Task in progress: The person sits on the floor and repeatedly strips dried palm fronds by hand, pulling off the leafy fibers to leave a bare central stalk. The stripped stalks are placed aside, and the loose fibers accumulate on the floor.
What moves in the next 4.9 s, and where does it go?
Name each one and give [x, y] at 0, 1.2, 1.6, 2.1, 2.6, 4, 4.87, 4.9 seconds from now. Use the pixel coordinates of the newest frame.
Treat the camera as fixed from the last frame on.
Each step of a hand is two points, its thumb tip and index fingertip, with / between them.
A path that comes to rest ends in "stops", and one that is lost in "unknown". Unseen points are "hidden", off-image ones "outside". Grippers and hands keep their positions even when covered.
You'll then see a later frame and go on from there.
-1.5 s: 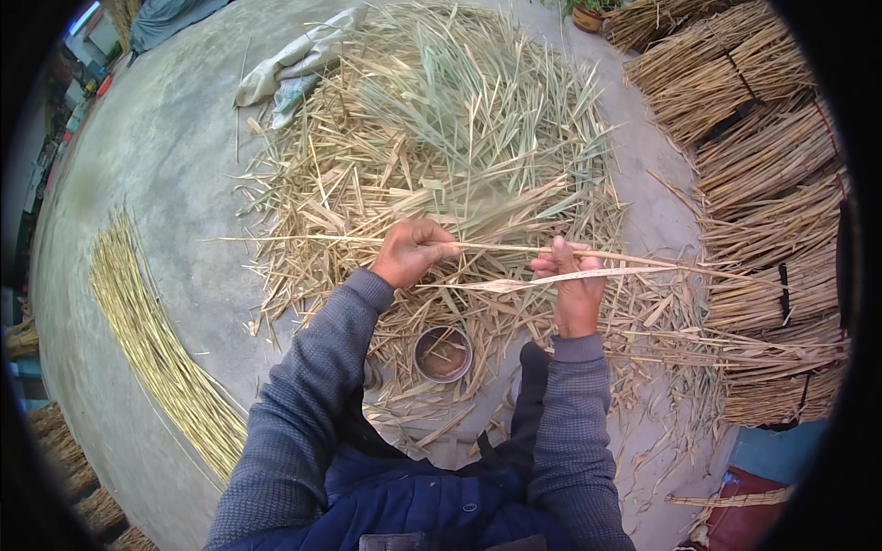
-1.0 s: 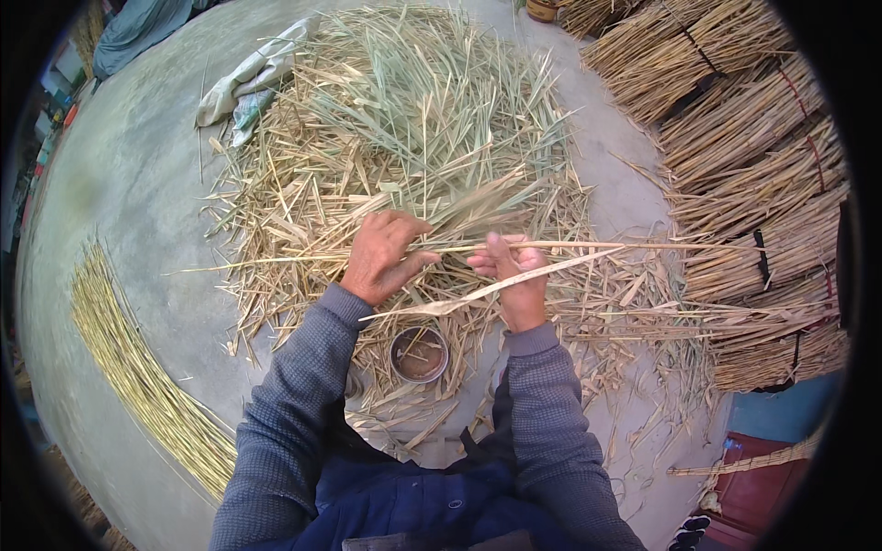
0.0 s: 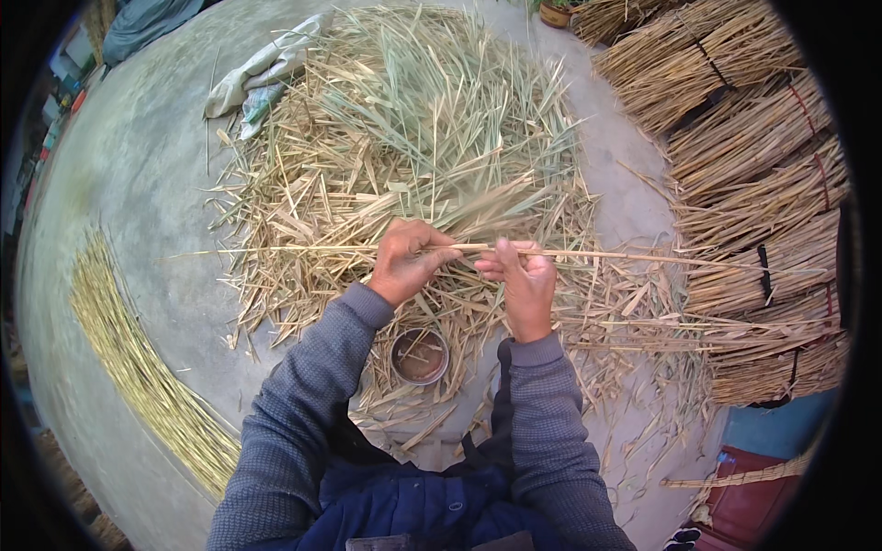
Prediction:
thin dried reed stalk: [466, 248] [435, 239] [450, 241] [420, 232] [431, 241] [420, 239] [428, 245] [427, 245]
left hand: [450, 250]/[445, 242] [412, 232]/[404, 217] [401, 202]/[387, 192] [403, 244]/[394, 228] [422, 204]/[417, 206] [370, 185]/[360, 181] [451, 251]/[445, 250] [448, 249]/[441, 249]
right hand: [506, 239]/[502, 247] [531, 239]/[529, 239] [513, 240]/[513, 237] [530, 237]/[524, 239] [512, 240]/[501, 248] [516, 241]/[511, 245] [504, 242]/[498, 241] [506, 242]/[499, 241]

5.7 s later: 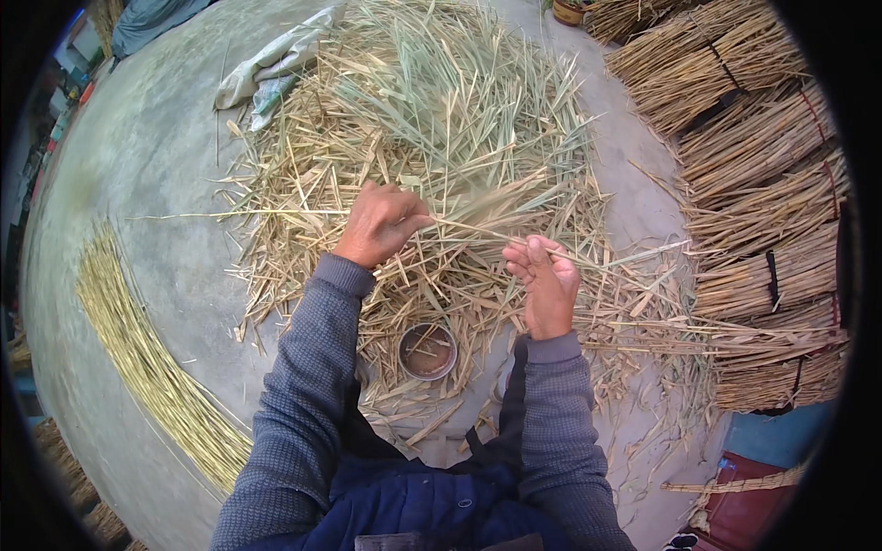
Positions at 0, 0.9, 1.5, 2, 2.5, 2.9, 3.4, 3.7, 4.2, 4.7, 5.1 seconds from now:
thin dried reed stalk: [420, 219] [416, 223] [394, 233] [391, 239] [399, 238] [384, 238] [371, 251] [331, 242] [309, 263] [329, 241] [360, 255]
left hand: [437, 226]/[425, 220] [446, 235]/[438, 227] [484, 254]/[478, 241] [476, 228]/[465, 220] [431, 188]/[426, 192] [445, 253]/[435, 244] [437, 259]/[431, 253] [436, 257]/[432, 254] [373, 262]/[366, 257] [331, 243]/[323, 237] [491, 268]/[483, 257]
right hand: [538, 239]/[530, 238] [549, 241]/[540, 241] [544, 246]/[541, 242] [534, 247]/[534, 245] [526, 245]/[527, 247] [540, 240]/[540, 241] [502, 250]/[507, 248] [510, 259]/[512, 260] [470, 259]/[470, 250] [518, 255]/[515, 245] [527, 260]/[522, 255]

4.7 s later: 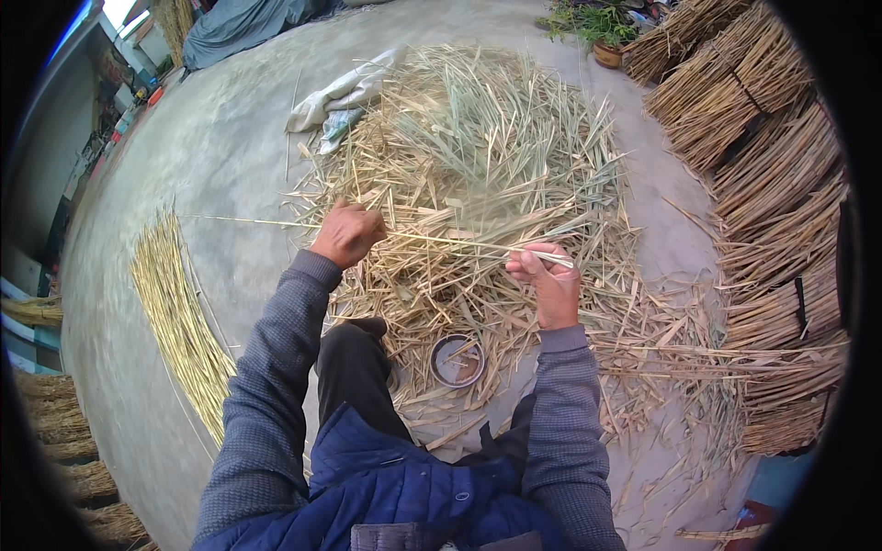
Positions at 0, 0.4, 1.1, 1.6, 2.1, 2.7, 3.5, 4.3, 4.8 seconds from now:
thin dried reed stalk: [379, 231] [401, 239] [413, 234] [390, 257] [356, 230] [227, 356] hidden hidden hidden
left hand: [381, 237]/[375, 232] [504, 261]/[498, 252] [441, 253]/[436, 233] [444, 266]/[439, 259] [379, 237]/[375, 233] [237, 367]/[237, 368] [450, 349]/[446, 338] [475, 329]/[481, 320] [495, 287]/[503, 285]
right hand: [527, 252]/[527, 247] [532, 253]/[531, 253] [552, 247]/[551, 248] [527, 255]/[534, 254] [571, 274]/[576, 268] [556, 263]/[576, 239] [545, 303]/[564, 272] [540, 318]/[566, 283] [652, 373]/[656, 373]

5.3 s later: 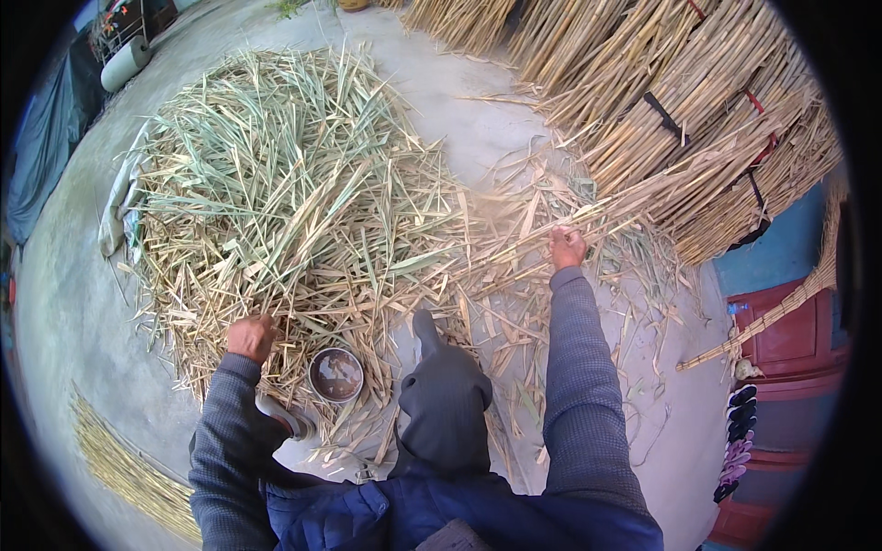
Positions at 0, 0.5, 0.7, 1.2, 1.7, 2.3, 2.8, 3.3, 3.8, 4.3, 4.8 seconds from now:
thicker tan reed stalk: [613, 201] [536, 159] [422, 172] [231, 249] [230, 266] [267, 254] [236, 271] [222, 284] [248, 275] [212, 293] [209, 299]
left hand: [278, 332]/[265, 328] [274, 322]/[260, 306] [260, 310]/[245, 289] [204, 314]/[188, 299] [228, 310]/[218, 297] [152, 300]/[153, 297] [222, 298]/[212, 302] [224, 315]/[217, 298] [193, 290]/[173, 276] [197, 333]/[188, 327] [225, 322]/[226, 316]
right hand: [554, 228]/[555, 228] [508, 159]/[513, 161] [390, 166]/[406, 168] [265, 215]/[283, 217] [264, 245]/[267, 238] [265, 239]/[280, 246] [264, 247]/[276, 248] [282, 237]/[288, 237] [272, 251]/[278, 253] [310, 214]/[314, 218] [269, 247]/[272, 244]

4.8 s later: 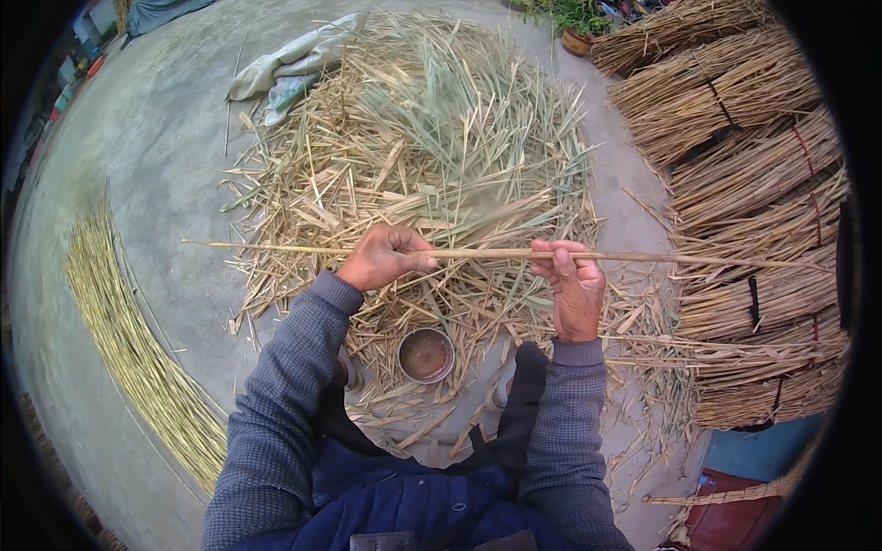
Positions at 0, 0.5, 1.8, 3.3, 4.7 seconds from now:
thicker tan reed stalk: [503, 253] [509, 254] [492, 245] [475, 245] [468, 240]
left hand: [433, 265]/[430, 259] [424, 266]/[420, 258] [440, 258]/[432, 244] [459, 226]/[456, 216] [442, 254]/[436, 242]
right hand: [563, 248]/[551, 242] [553, 250]/[544, 245] [508, 237]/[500, 237] [544, 236]/[523, 238] [551, 240]/[546, 234]

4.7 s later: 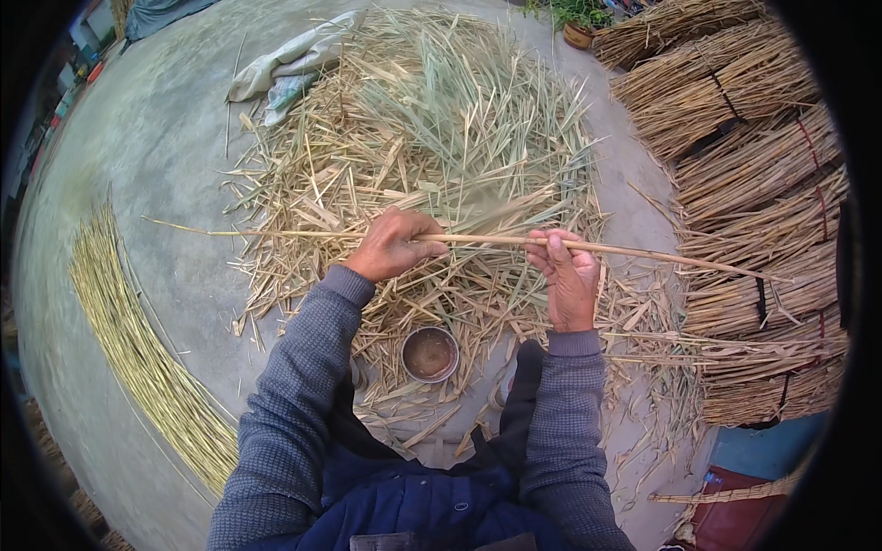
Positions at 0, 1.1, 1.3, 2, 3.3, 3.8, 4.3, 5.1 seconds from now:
thicker tan reed stalk: [469, 238] [457, 223] [464, 238] [467, 234] [382, 233] [436, 242] [455, 239] [433, 229]
left hand: [442, 253]/[436, 241] [395, 233]/[387, 225] [401, 246]/[393, 233] [460, 228]/[453, 219] [500, 246]/[489, 240] [475, 252]/[462, 240] [481, 259]/[469, 244] [459, 201]/[453, 203]
right hand: [554, 237]/[549, 231] [596, 238]/[589, 232] [599, 238]/[591, 234] [591, 235]/[579, 242] [586, 240]/[577, 240] [594, 244]/[587, 244] [576, 243]/[562, 241] [584, 247]/[573, 243]

